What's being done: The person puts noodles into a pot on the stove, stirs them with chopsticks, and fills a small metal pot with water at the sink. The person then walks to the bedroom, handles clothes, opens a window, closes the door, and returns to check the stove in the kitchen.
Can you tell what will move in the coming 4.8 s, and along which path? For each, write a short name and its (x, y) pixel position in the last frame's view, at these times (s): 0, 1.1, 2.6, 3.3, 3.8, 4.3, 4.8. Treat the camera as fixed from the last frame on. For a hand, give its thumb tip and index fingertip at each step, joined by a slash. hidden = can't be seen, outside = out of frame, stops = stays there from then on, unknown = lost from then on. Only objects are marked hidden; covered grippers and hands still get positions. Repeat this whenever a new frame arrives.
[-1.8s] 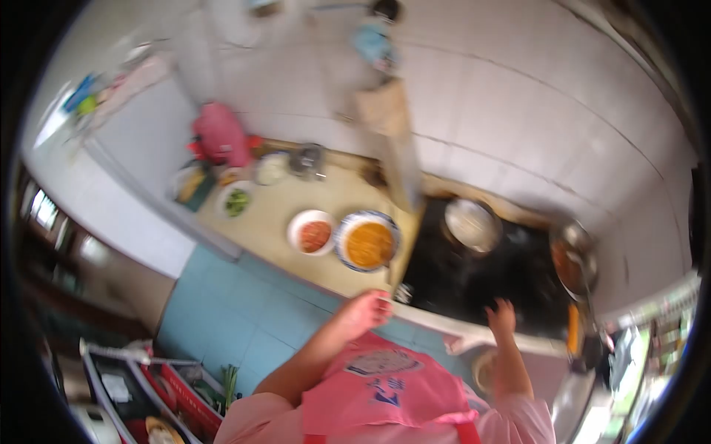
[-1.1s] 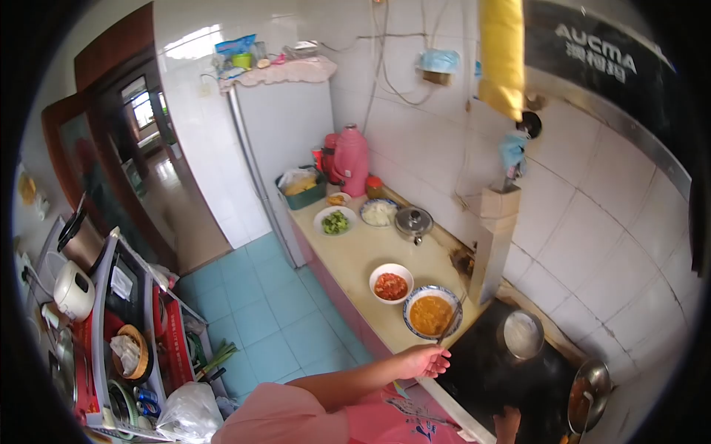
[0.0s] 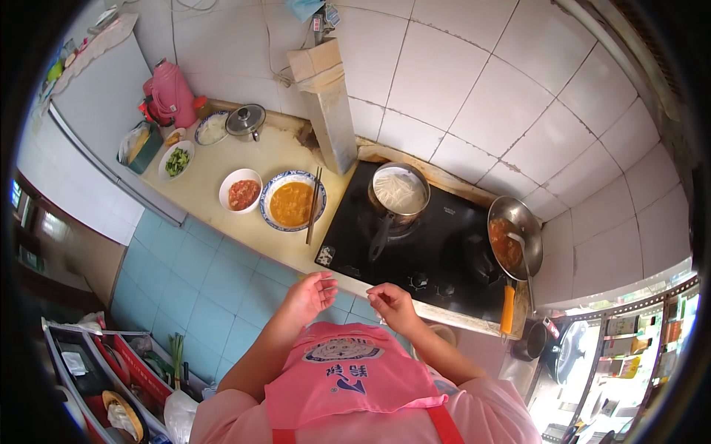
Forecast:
white bowl of chopped tomatoes: (241, 192) (241, 192) (241, 192) (241, 190) (213, 169) (204, 164) (205, 164)
left hand: (318, 274)/(329, 275) (259, 330)/(266, 330) (240, 274)/(247, 274) (172, 209)/(177, 211) (163, 197)/(168, 197) (165, 189)/(170, 189) (167, 183)/(171, 184)
right hand: (370, 298)/(369, 294) (272, 359)/(272, 355) (272, 295)/(272, 292) (231, 202)/(237, 201) (208, 177)/(213, 176) (201, 166)/(205, 169) (230, 113)/(241, 104)

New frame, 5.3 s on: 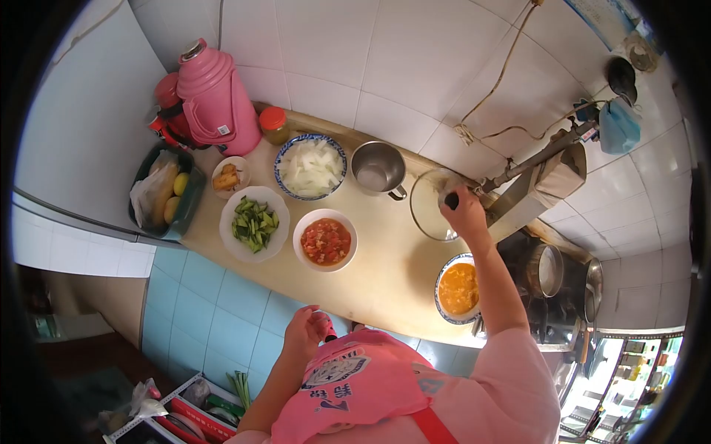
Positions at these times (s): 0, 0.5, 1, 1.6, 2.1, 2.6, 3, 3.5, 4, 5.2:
glass lid with black knob: (442, 204) (424, 212) (423, 210) (423, 210) (423, 210) hidden hidden hidden hidden hidden
small steel pot with side handle: (378, 169) (378, 169) (378, 168) (414, 323) outside outside outside outside outside outside
left hand: (307, 310)/(314, 308) (310, 313)/(318, 312) (323, 310)/(331, 306) (400, 388)/(411, 372) outside outside outside outside outside outside
right hand: (443, 204)/(454, 191) (423, 212)/(434, 204) (395, 196)/(395, 203) (411, 384)/(402, 381) outside outside outside outside outside outside

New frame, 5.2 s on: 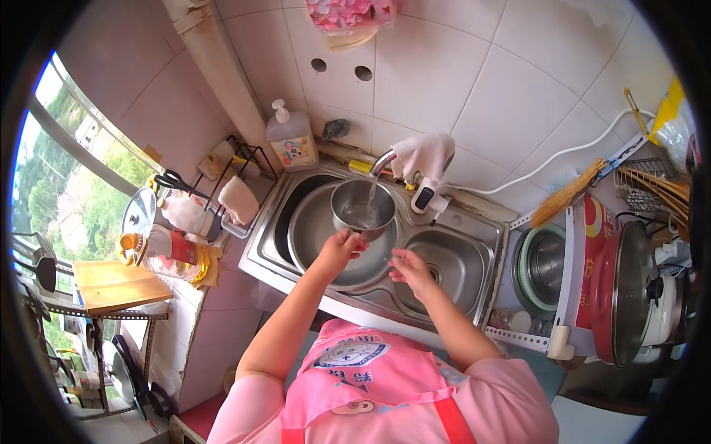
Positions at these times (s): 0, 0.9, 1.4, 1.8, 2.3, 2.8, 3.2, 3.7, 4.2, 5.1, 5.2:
right hand: (395, 258)/(392, 253) (402, 265)/(399, 261) (403, 265)/(400, 262) (404, 264)/(400, 261) (404, 219)/(389, 224) (393, 223)/(389, 217) (391, 226)/(391, 217) (392, 228)/(391, 220) (417, 247)/(413, 242) (420, 273)/(416, 267) (421, 273)/(416, 268)

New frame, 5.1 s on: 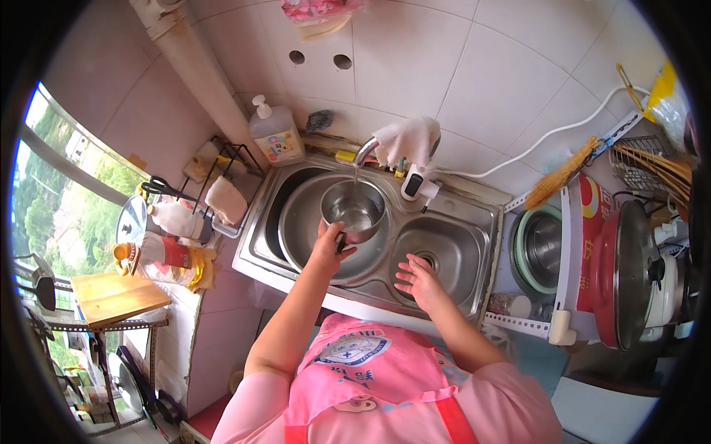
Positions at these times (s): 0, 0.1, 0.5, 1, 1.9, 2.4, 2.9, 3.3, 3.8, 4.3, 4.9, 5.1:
small steel pot with side handle: (353, 210) (353, 209) (352, 206) (351, 206) (351, 206) (353, 203) (352, 204) (352, 204) (355, 205) (356, 213) (268, 333) (241, 427)
left hand: (341, 224)/(338, 219) (340, 223)/(337, 218) (340, 221)/(337, 215) (340, 222)/(335, 213) (340, 221)/(336, 213) (342, 221)/(337, 211) (340, 221)/(335, 210) (340, 220)/(334, 211) (344, 223)/(329, 213) (346, 230)/(339, 221) (269, 360)/(253, 333) outside/(235, 427)
right hand: (413, 262)/(409, 256) (413, 263)/(409, 257) (415, 264)/(411, 258) (418, 260)/(415, 255) (422, 223)/(424, 213) (434, 213)/(432, 201) (419, 231)/(415, 222) (405, 267)/(399, 259) (411, 267)/(404, 258) (414, 272)/(406, 262) (338, 341)/(328, 328) (289, 418)/(279, 407)

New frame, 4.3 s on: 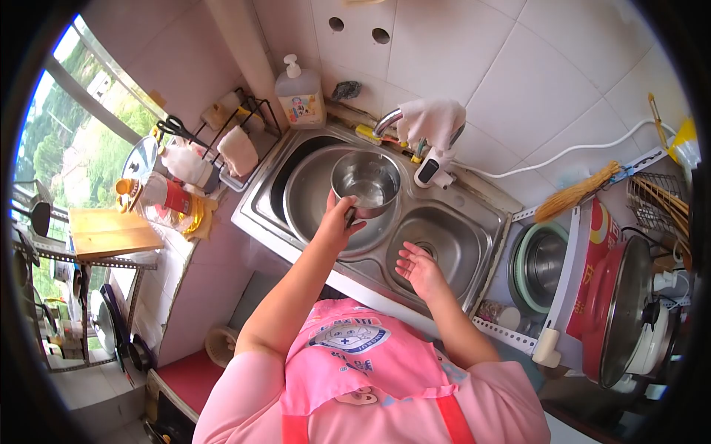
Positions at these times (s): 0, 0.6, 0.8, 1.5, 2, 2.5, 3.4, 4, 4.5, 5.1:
small steel pot with side handle: (366, 183) (255, 282) (208, 376) outside outside outside outside outside outside outside
left hand: (352, 198)/(347, 188) (246, 315)/(236, 285) (212, 405)/(199, 381) outside outside outside outside outside outside outside
right hand: (412, 256)/(406, 245) (321, 310)/(313, 294) (255, 381)/(247, 369) outside outside outside outside outside outside outside

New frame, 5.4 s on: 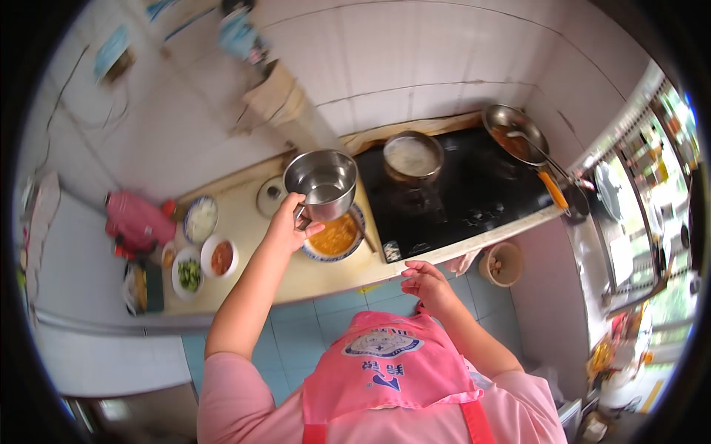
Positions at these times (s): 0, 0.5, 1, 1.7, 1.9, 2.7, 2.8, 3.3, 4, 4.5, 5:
small steel pot with side handle: (321, 184) (269, 255) (267, 248) (269, 252) (267, 250) (267, 250) (267, 250) (267, 250) hidden hidden hidden
left hand: (302, 195)/(308, 200) (258, 270)/(254, 266) (263, 264)/(260, 262) (268, 274)/(270, 276) (289, 304)/(294, 303) (279, 433)/(282, 425) outside/(262, 443) outside outside outside outside
right hand: (416, 274)/(409, 265) (370, 294)/(363, 287) (386, 298)/(379, 290) (415, 282)/(411, 277) (423, 276)/(418, 273) (296, 399)/(292, 397) (267, 419)/(263, 415) (178, 421)/(180, 420) (136, 427)/(139, 428) (122, 427)/(124, 427) (115, 436)/(117, 437)

